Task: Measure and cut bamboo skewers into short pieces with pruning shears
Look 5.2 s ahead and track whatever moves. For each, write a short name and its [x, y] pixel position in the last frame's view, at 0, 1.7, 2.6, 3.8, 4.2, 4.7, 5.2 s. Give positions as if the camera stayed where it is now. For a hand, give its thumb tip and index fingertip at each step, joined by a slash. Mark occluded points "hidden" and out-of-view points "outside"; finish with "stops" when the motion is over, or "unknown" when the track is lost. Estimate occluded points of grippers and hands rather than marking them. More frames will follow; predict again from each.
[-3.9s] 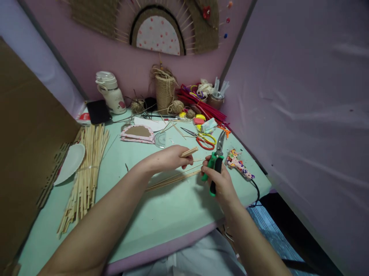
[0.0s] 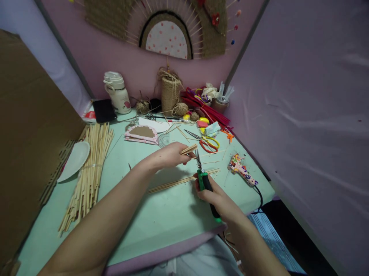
green and black pruning shears: [202, 176] [218, 182] [203, 182] [206, 177] [217, 179] stops
small bundle of bamboo skewers: [176, 155] [177, 163] [176, 156] [177, 156] [178, 160] [180, 172] [177, 159]
left hand: [187, 160]/[194, 160] [186, 168]/[186, 168] [187, 164]/[194, 162] [185, 164]/[190, 164] [184, 161]/[186, 164] [188, 175]/[188, 175] [185, 163]/[185, 163]
right hand: [200, 194]/[195, 180] [213, 198]/[209, 184] [203, 203]/[196, 185] [201, 194]/[200, 187] [214, 197]/[209, 184] [217, 194]/[212, 182] [218, 198]/[211, 182]

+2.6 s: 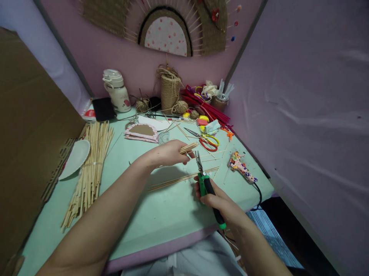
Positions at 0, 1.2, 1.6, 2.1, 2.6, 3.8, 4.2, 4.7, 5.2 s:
green and black pruning shears: [203, 179] [205, 174] [216, 176] [219, 175] [218, 175] [203, 175] [202, 176] [202, 175] [210, 170]
small bundle of bamboo skewers: [175, 153] [176, 154] [177, 158] [180, 169] [177, 157] stops
left hand: [186, 161]/[194, 159] [185, 161]/[190, 161] [184, 158]/[186, 161] [188, 172]/[188, 172] [184, 161]/[185, 160] [186, 159]/[195, 157] [186, 159]/[194, 158] [185, 159]/[193, 158] [184, 158]/[189, 159]
right hand: [203, 199]/[195, 182] [201, 190]/[200, 184] [213, 193]/[208, 181] [216, 191]/[211, 179] [217, 194]/[210, 178] [202, 193]/[196, 180] [201, 193]/[195, 180] [202, 193]/[195, 180] [205, 186]/[203, 178]

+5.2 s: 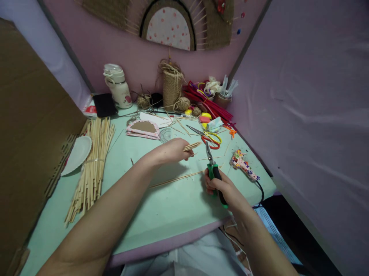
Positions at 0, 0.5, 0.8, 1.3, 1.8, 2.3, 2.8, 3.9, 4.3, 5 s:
green and black pruning shears: [212, 168] [221, 171] [222, 171] [218, 173] [207, 173] [207, 173] [207, 173] [218, 172] [218, 172] [210, 174]
small bundle of bamboo skewers: [179, 151] [181, 161] [182, 168] [179, 153] [176, 145] [180, 149] [181, 151] [181, 157] [181, 167] [173, 144]
left hand: [186, 155]/[191, 157] [191, 162]/[188, 165] [190, 172]/[190, 173] [187, 156]/[187, 158] [187, 151]/[191, 150] [189, 155]/[198, 154] [190, 157]/[198, 155] [190, 157]/[189, 161] [190, 172]/[189, 170] [183, 150]/[185, 150]
right hand: [208, 184]/[205, 176] [217, 188]/[213, 176] [218, 188]/[213, 175] [216, 190]/[209, 176] [208, 191]/[200, 178] [207, 191]/[199, 177] [207, 191]/[199, 177] [215, 187]/[211, 176] [216, 186]/[212, 176] [212, 192]/[204, 182]

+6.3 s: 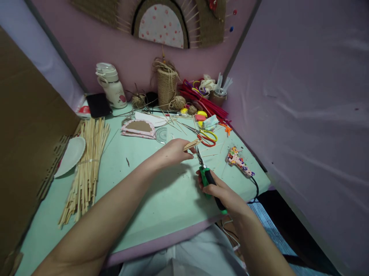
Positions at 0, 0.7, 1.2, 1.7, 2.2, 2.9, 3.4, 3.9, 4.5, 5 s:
green and black pruning shears: [205, 172] [205, 172] [204, 172] [204, 172] [204, 174] [217, 170] [216, 169] [215, 160] [135, 147] [135, 143]
small bundle of bamboo skewers: [178, 151] [179, 151] [180, 152] [180, 152] [180, 153] [173, 139] [175, 141] [162, 143] [186, 198] [178, 187]
left hand: [192, 157]/[195, 154] [192, 157]/[195, 154] [192, 157]/[195, 154] [192, 157]/[194, 154] [191, 158]/[194, 156] [190, 124]/[184, 128] [188, 135]/[183, 141] [175, 141]/[169, 152] [185, 191]/[182, 191] [178, 183]/[178, 184]
right hand: [205, 189]/[197, 176] [205, 189]/[198, 177] [204, 189]/[198, 176] [205, 189]/[197, 176] [204, 188]/[200, 180] [213, 185]/[210, 173] [212, 185]/[208, 172] [212, 176]/[208, 163] [135, 158]/[138, 141] [142, 131]/[148, 126]

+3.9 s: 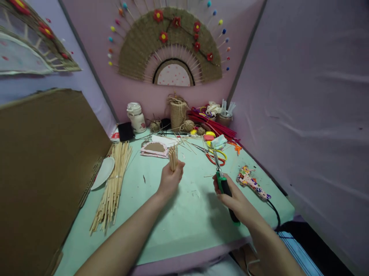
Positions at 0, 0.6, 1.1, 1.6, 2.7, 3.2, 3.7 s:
green and black pruning shears: [221, 179] [152, 165] [152, 162] stops
small bundle of bamboo skewers: [173, 163] [196, 217] [189, 205] [189, 207] [190, 206] [188, 205] [187, 203]
bunch of short skewer offcuts: hidden hidden hidden hidden hidden [192, 140] [211, 175]
left hand: [184, 160]/[179, 170] [195, 209]/[192, 210] [188, 201]/[188, 202] [189, 200]/[189, 204] [187, 203]/[188, 204] [187, 202]/[188, 202] [189, 198]/[187, 201]
right hand: [218, 194]/[214, 182] [151, 175]/[154, 160] [158, 151]/[163, 147] unknown

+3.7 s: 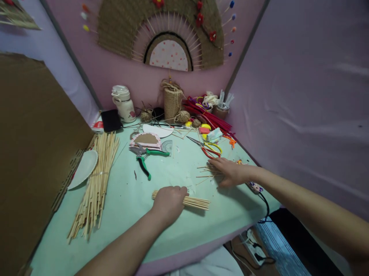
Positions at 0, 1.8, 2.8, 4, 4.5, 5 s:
small bundle of bamboo skewers: [182, 200] [179, 185] [177, 162] [179, 162] [179, 163] [180, 165]
bunch of short skewer offcuts: [209, 171] hidden [245, 155] stops
left hand: [184, 194]/[182, 197] [174, 187]/[178, 186] [186, 176]/[187, 167] [182, 175]/[185, 173] [184, 177]/[186, 176] [186, 179]/[188, 178]
right hand: [220, 183]/[209, 166] [180, 133]/[180, 129] [169, 169]/[166, 171] [176, 164]/[169, 161] [176, 165]/[170, 161] [175, 168]/[169, 164]

